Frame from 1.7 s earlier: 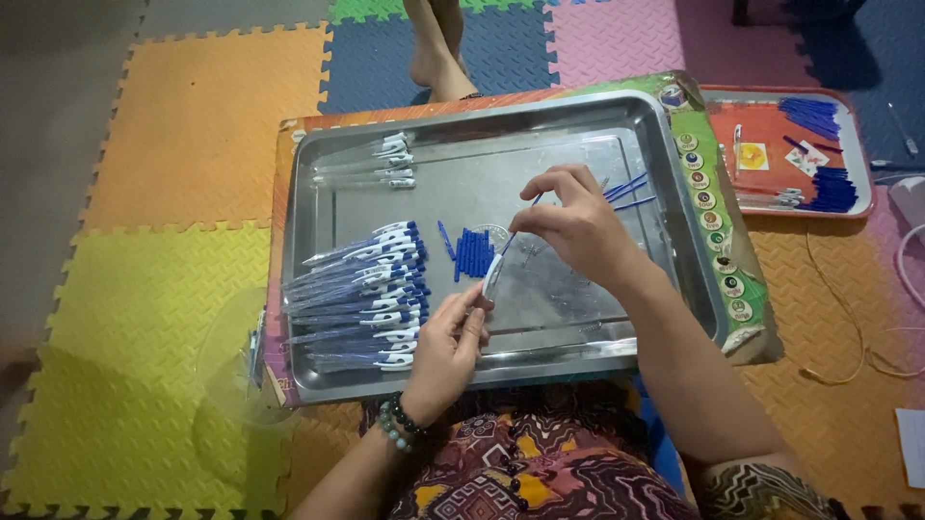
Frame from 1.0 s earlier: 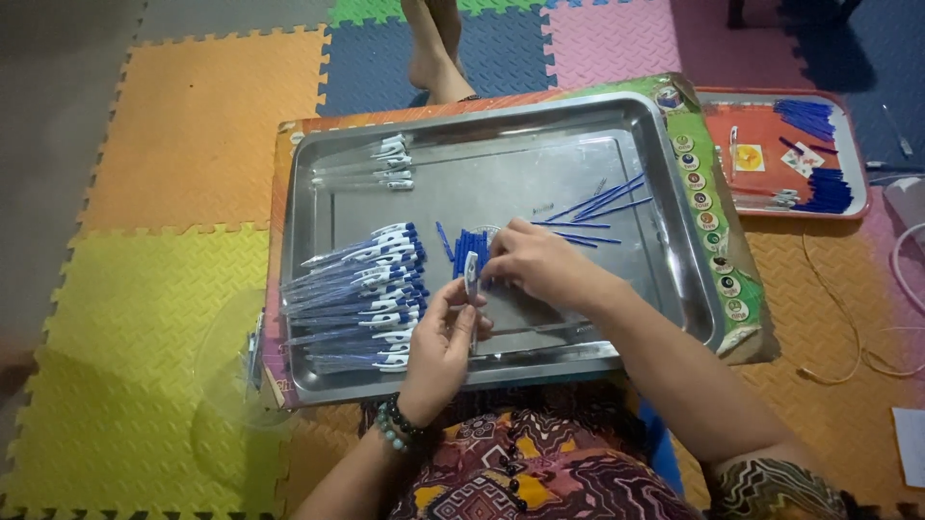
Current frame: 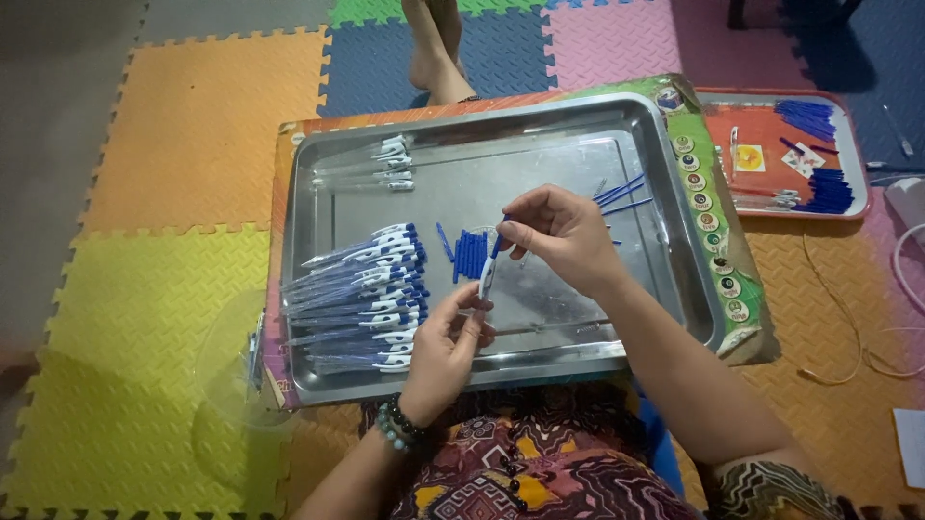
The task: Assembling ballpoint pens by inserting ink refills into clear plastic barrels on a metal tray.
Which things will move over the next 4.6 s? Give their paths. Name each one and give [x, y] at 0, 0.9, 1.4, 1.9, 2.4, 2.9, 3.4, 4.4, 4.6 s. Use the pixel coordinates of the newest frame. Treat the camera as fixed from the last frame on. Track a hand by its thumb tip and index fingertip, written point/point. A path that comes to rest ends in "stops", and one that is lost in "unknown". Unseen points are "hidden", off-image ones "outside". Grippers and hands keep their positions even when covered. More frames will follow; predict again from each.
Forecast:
clear pen barrel with white clip: [481, 292] [484, 291] [483, 292] [482, 291] [481, 291] [481, 291] [482, 290] [357, 285] hidden
left hand: [478, 314]/[483, 284] [476, 313]/[484, 286] [475, 312]/[484, 285] [475, 311]/[484, 286] [473, 311]/[481, 286] [474, 312]/[481, 285] [476, 311]/[482, 284] [328, 312]/[352, 285] [323, 272]/[342, 251]
right hand: [506, 229]/[508, 213] [505, 241]/[499, 226] [507, 232]/[500, 221] [503, 241]/[497, 229] [497, 254]/[490, 253] [496, 254]/[492, 255] [496, 250]/[494, 250] [581, 221]/[575, 216] [580, 221]/[573, 217]

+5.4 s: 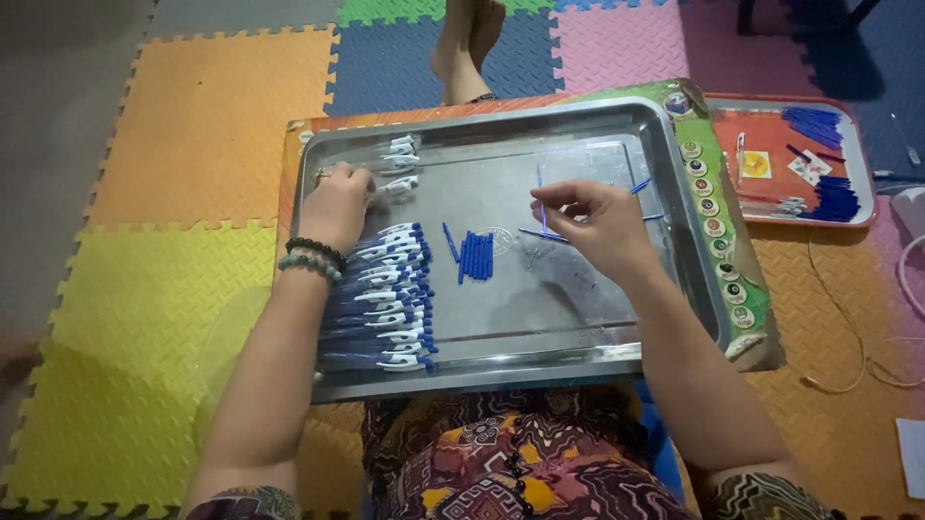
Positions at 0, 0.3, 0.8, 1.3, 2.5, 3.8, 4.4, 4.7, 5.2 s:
clear pen barrel with white clip: [376, 179] [409, 187] [497, 289] [465, 282] [494, 304] [503, 311] [478, 301] [475, 297] [492, 306]
thin blue ink refill: [542, 201] [562, 181] [541, 200] hidden hidden [539, 243] hidden hidden hidden
blue pen plunger: hidden hidden hidden hidden hidden hidden hidden [487, 259] [516, 235]
left hand: [360, 200]/[366, 188] [411, 208]/[420, 190] [496, 312]/[498, 287] [469, 297]/[473, 272] [492, 316]/[500, 290] [498, 323]/[508, 292] [478, 317]/[486, 286] [477, 314]/[483, 282] [489, 318]/[497, 290]
right hand: [544, 212]/[535, 195] [558, 187]/[556, 171] [546, 207]/[573, 145] [534, 266]/[526, 258] [522, 242]/[507, 233] [578, 190]/[573, 186] [505, 245]/[487, 233] [498, 273]/[491, 271] [520, 221]/[519, 201]

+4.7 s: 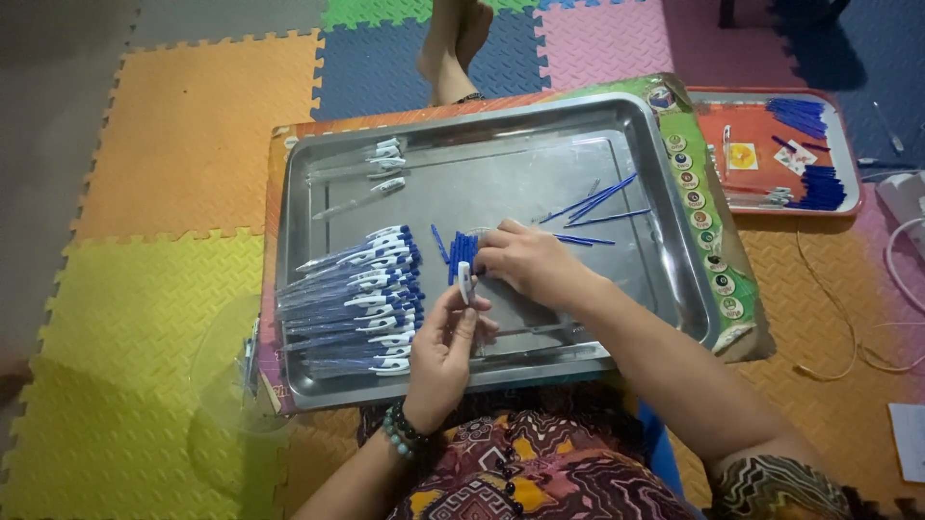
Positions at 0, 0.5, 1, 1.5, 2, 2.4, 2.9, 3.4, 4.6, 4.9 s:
clear pen barrel with white clip: [467, 295] [484, 303] [489, 303] [490, 302] [488, 301] [486, 300] [485, 299] [483, 299] [348, 268] hidden
blue pen plunger: [478, 257] [506, 232] [505, 242] [501, 246] [498, 257] [495, 260] hidden hidden hidden hidden
left hand: [469, 312]/[474, 280] [482, 315]/[488, 288] [486, 317]/[492, 289] [487, 317]/[490, 286] [485, 318]/[490, 288] [484, 318]/[488, 288] [482, 316]/[489, 289] [480, 314]/[489, 287] [316, 288]/[346, 265] [321, 246]/[340, 226]
right hand: [490, 270]/[483, 268] [509, 218]/[508, 198] [510, 223]/[512, 210] [503, 238]/[509, 220] [502, 241]/[503, 232] [497, 248]/[495, 244] [494, 257]/[491, 256] [491, 260]/[490, 259] [520, 225]/[522, 221] [540, 254]/[540, 248]

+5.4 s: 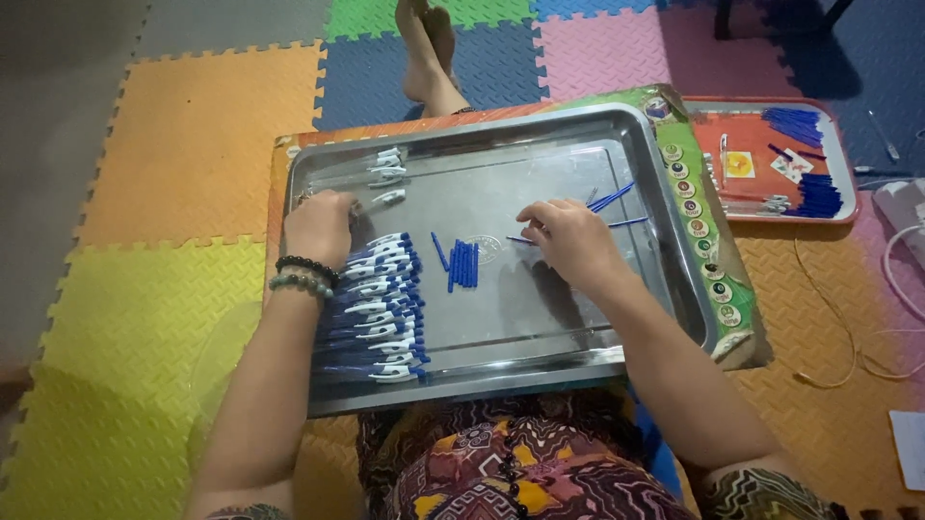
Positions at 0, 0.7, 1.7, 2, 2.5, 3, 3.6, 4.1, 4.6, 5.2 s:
clear pen barrel with white clip: [361, 208] [485, 294] [492, 298] [491, 296] [492, 297] [492, 297] [498, 303] [499, 303] [499, 303] [482, 295]
thin blue ink refill: hidden hidden hidden [549, 243] [548, 243] [528, 202] [544, 208] [515, 230] [510, 252] hidden
left hand: [334, 219]/[349, 214] [494, 327]/[478, 277] [501, 333]/[485, 280] [500, 331]/[480, 271] [502, 333]/[480, 271] [500, 334]/[481, 272] [505, 337]/[494, 282] [506, 337]/[495, 284] [502, 336]/[493, 281] [496, 330]/[469, 274]
right hand: [531, 230]/[526, 223] [507, 235]/[511, 227] [498, 256]/[500, 254] [555, 228]/[554, 223] [559, 242]/[557, 239] [542, 220]/[525, 208] [544, 205]/[537, 191] [517, 244]/[527, 171] [518, 247]/[520, 210] [488, 271]/[482, 267]

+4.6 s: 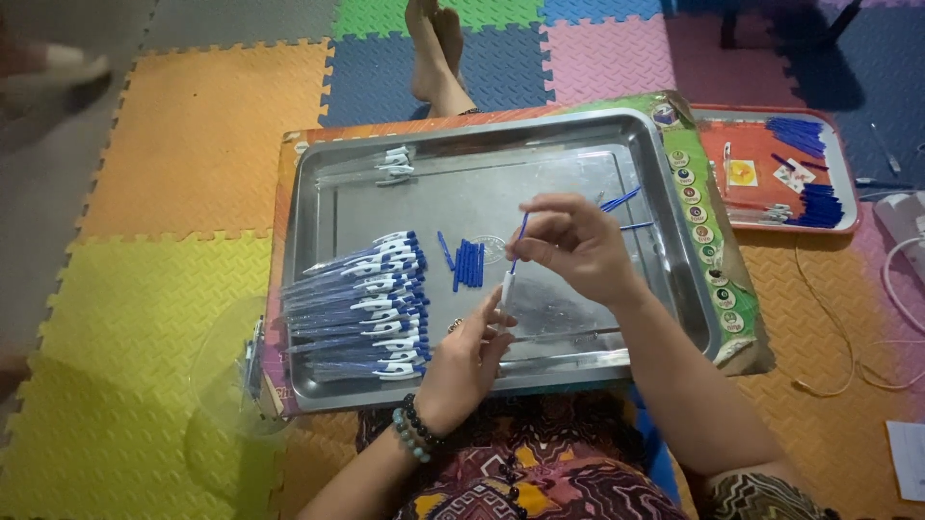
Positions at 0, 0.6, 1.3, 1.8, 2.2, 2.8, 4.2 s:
clear pen barrel with white clip: [504, 303] [487, 295] [490, 277] [497, 292] stops
blue pen plunger: hidden [476, 260] [500, 215] [519, 215] [517, 225] [511, 236] [505, 252]
left hand: [505, 337]/[497, 282] [499, 330]/[473, 273] [497, 326]/[463, 260] [500, 328]/[489, 271] [502, 331]/[495, 279] stops
right hand: [523, 247]/[527, 210] [492, 271]/[486, 267] [509, 226]/[495, 208] [520, 214]/[523, 179] [521, 226]/[526, 195] [517, 230]/[514, 207] [509, 250]/[505, 246]

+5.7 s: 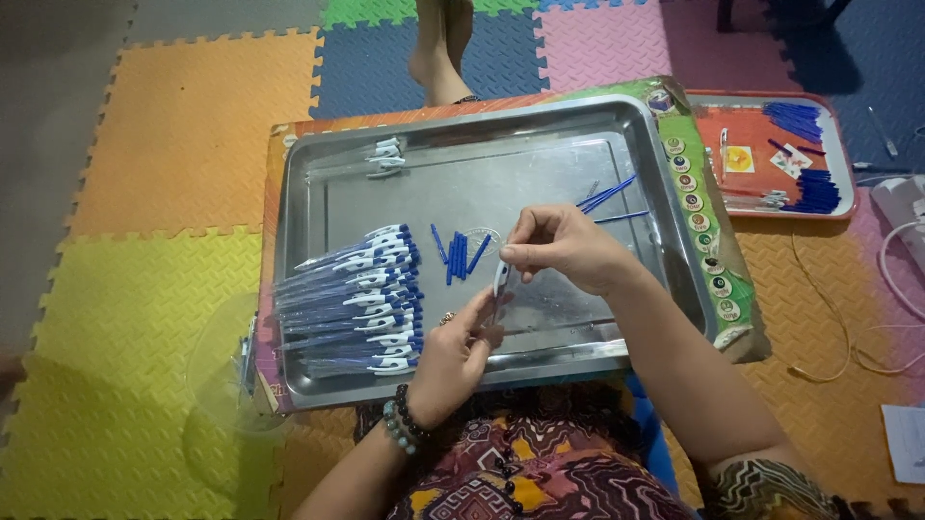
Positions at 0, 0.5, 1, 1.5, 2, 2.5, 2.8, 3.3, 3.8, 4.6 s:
clear pen barrel with white clip: [497, 292] [497, 291] [495, 286] [346, 283] [348, 265] hidden hidden hidden hidden hidden
bunch of clear pen barrels: [360, 160] [360, 160] [360, 160] [360, 160] [360, 160] [365, 164] [368, 170] [412, 193] [432, 210] [423, 205]
clear pen barrel with white clip: hidden hidden hidden hidden hidden hidden hidden hidden [436, 195] [484, 272]
left hand: [488, 333]/[488, 286] [492, 332]/[491, 282] [492, 327]/[490, 281] [322, 311]/[337, 283] [305, 299]/[323, 269] [333, 186]/[353, 155] [347, 193]/[350, 153] [388, 201]/[408, 186] [410, 203]/[417, 208] [485, 294]/[491, 258]
right hand: [504, 254]/[507, 248] [502, 250]/[507, 250] [500, 242]/[506, 247] [508, 236]/[508, 231] [529, 211]/[524, 205] [546, 221]/[546, 220] [546, 218]/[539, 210] [541, 219]/[536, 207] [537, 209]/[532, 192] [511, 219]/[515, 207]

